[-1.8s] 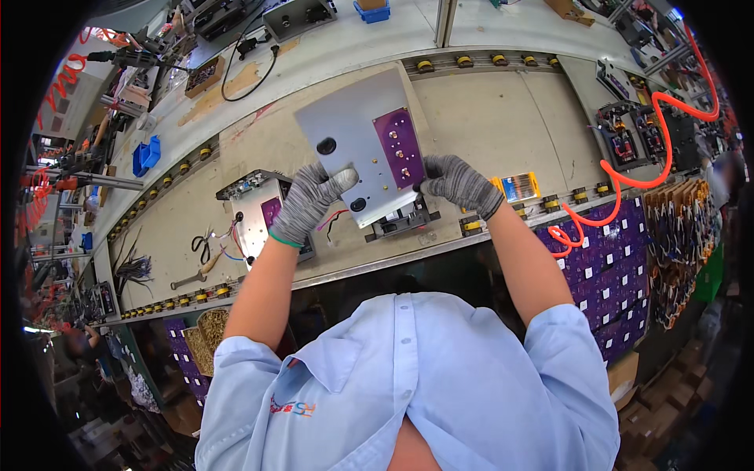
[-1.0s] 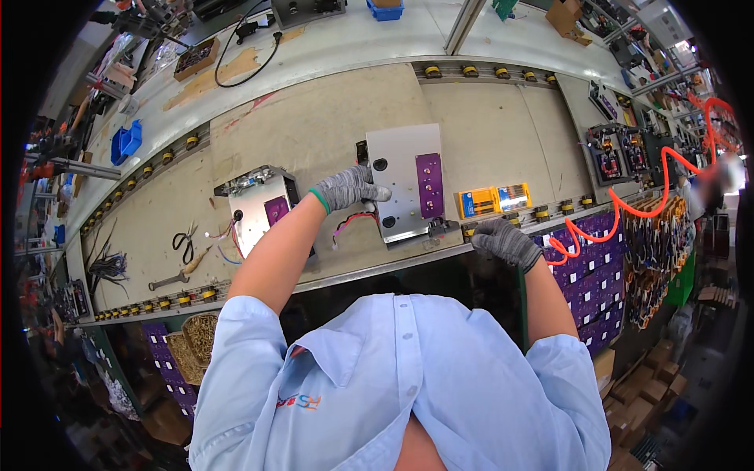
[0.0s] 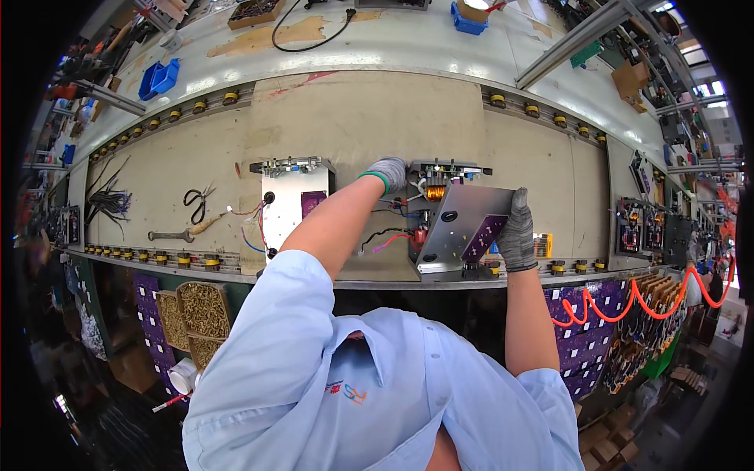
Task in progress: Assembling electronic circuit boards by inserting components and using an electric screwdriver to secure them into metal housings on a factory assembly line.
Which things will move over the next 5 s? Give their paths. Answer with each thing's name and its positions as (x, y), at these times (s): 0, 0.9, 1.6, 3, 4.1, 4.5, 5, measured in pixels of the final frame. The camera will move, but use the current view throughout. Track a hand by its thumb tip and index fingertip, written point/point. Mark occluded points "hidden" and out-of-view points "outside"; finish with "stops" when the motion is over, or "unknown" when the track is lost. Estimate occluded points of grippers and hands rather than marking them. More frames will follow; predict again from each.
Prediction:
metal cover plate with purple circuit board: (463, 227) (456, 219) (445, 230) (447, 222) (451, 214) stops
red and blue wire pair: (389, 240) (389, 240) (389, 240) (389, 240) (389, 240) (372, 242) (374, 215)
left hand: (404, 182)/(407, 173) (465, 173)/(462, 160) (474, 174)/(460, 167) (422, 281)/(424, 255) (418, 224)/(418, 228) (402, 224)/(406, 224) (419, 196)/(418, 209)
right hand: (524, 191)/(493, 193) (498, 168)/(482, 180) (458, 184)/(458, 186) (490, 242)/(503, 229) (460, 255)/(465, 252) stops

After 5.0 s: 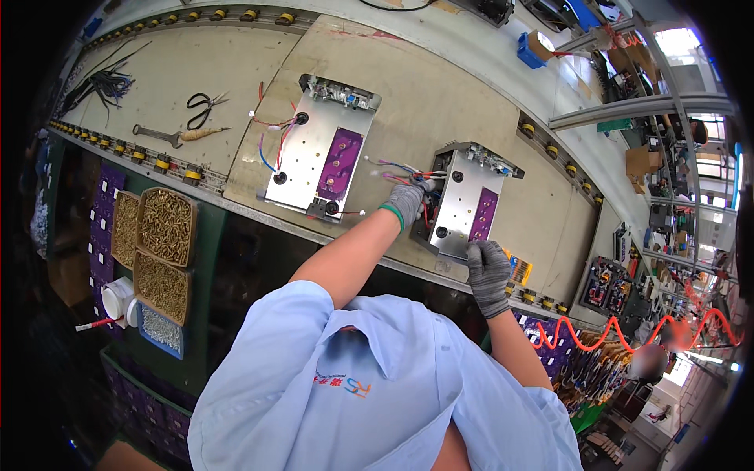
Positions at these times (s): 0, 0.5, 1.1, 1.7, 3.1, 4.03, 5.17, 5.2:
red and blue wire pair: (398, 178) (391, 195) (399, 222) (419, 216) (416, 217) hidden (428, 235) (428, 234)
left hand: (434, 180)/(427, 192) (420, 188)/(424, 193) (387, 202)/(396, 218) (428, 228)/(431, 222) (409, 221)/(408, 217) (424, 233)/(425, 227) (420, 239)/(427, 236) (420, 238)/(427, 235)
right hand: (472, 247)/(474, 246) (441, 225)/(444, 204) (427, 191)/(423, 184) (408, 221)/(419, 209) (444, 225)/(452, 211) (439, 251)/(454, 216) stops

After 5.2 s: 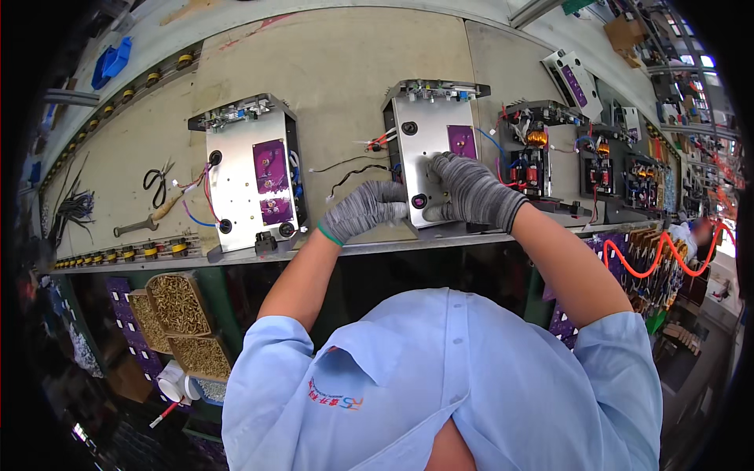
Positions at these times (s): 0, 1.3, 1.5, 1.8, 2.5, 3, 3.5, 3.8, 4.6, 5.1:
red and blue wire pair: (418, 201) (447, 205) (439, 210) stops
black wire with white connector: (355, 172) (381, 166) hidden hidden hidden hidden hidden hidden hidden hidden
left hand: (406, 214)/(414, 205) (352, 126)/(365, 130) (389, 118)/(399, 117) (400, 129)/(402, 125) (402, 134)/(407, 135) (397, 127)/(405, 139) (388, 126)/(391, 137) (391, 127)/(394, 134) (405, 119)/(402, 129) (395, 121)/(404, 133)
right hand: (432, 215)/(435, 179) (472, 207)/(485, 192) (397, 160)/(415, 141) (405, 121)/(417, 119) (418, 183)/(432, 151) stops

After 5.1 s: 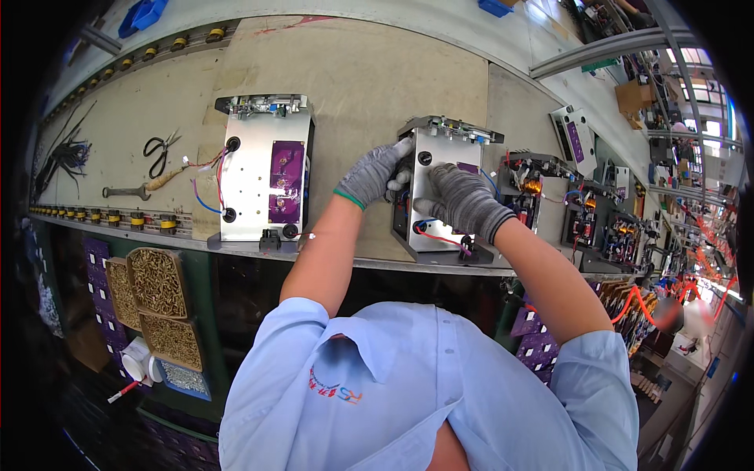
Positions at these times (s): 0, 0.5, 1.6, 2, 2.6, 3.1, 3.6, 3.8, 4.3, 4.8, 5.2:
black wire with white connector: hidden hidden (416, 155) (438, 158) (411, 179) (400, 174) (397, 172) (403, 174) (414, 172) (439, 168) (439, 168)
red and white wire bundle: (398, 160) (398, 160) (398, 160) (401, 160) hidden hidden hidden (412, 173) (374, 161) (389, 162) (398, 165)
left hand: (413, 147)/(418, 159) (403, 147)/(406, 156) (387, 159)/(391, 165) (389, 151)/(389, 162) (408, 144)/(408, 155) (417, 142)/(403, 151) (408, 154)/(388, 152) (441, 151)/(419, 149) (362, 150)/(362, 167) (381, 153)/(378, 159) (395, 178)/(385, 167)
right hand: (418, 206)/(436, 182) (415, 198)/(432, 182) (419, 145)/(426, 164) (469, 145)/(470, 169) (411, 213)/(417, 211) (405, 210)/(411, 208) (406, 208)/(409, 204) (407, 208)/(411, 202) (426, 181)/(427, 187) (455, 228)/(460, 216) (425, 220)/(428, 208)

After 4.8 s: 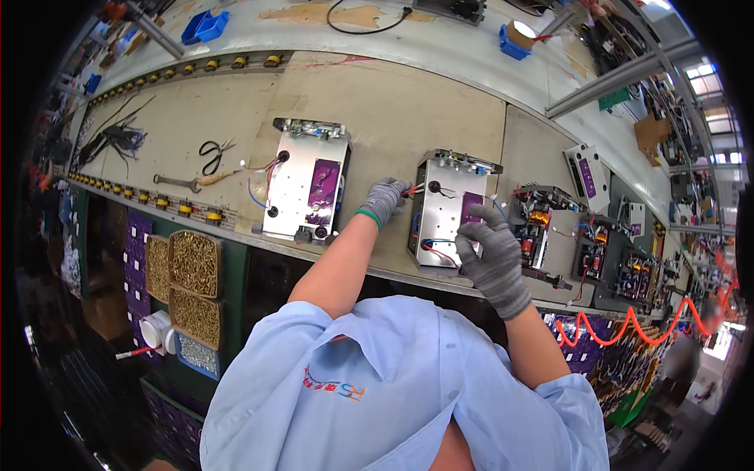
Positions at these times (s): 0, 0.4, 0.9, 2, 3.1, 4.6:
red and white wire bundle: (413, 190) (421, 193) (418, 188) (415, 188) (419, 184) (436, 189)
left hand: (407, 181)/(404, 186) (417, 204)/(410, 194) (421, 183)/(413, 178) (397, 206)/(393, 199) (404, 183)/(411, 184) (422, 184)/(422, 185)
right hand: (456, 240)/(460, 231) (428, 229)/(432, 219) (428, 267)/(429, 258) (400, 267)/(400, 245) (407, 194)/(425, 172) (450, 202)/(455, 198)

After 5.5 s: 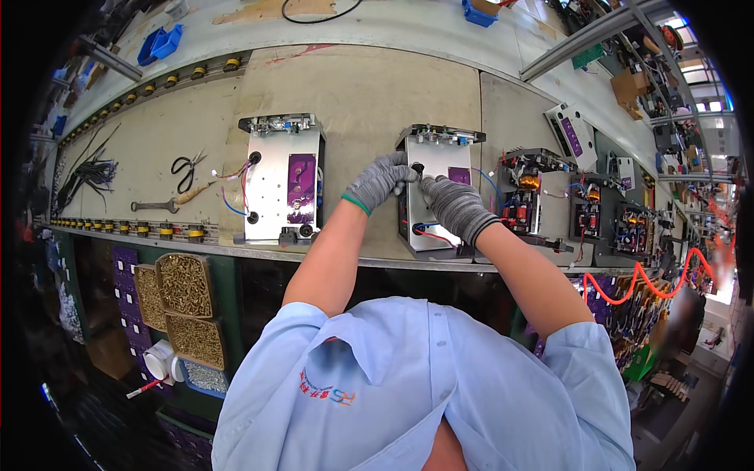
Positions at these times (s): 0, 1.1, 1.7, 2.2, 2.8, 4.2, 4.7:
left hand: (415, 172)/(418, 166) (416, 157)/(404, 158) (419, 151)/(416, 165) (417, 158)/(410, 165) (413, 159)/(399, 162) (395, 166)/(401, 178) (403, 169)/(405, 175)
right hand: (436, 200)/(429, 188) (423, 194)/(417, 182) (427, 196)/(424, 185) (425, 196)/(421, 185) (418, 199)/(412, 186) (429, 157)/(429, 168) (422, 202)/(426, 203)

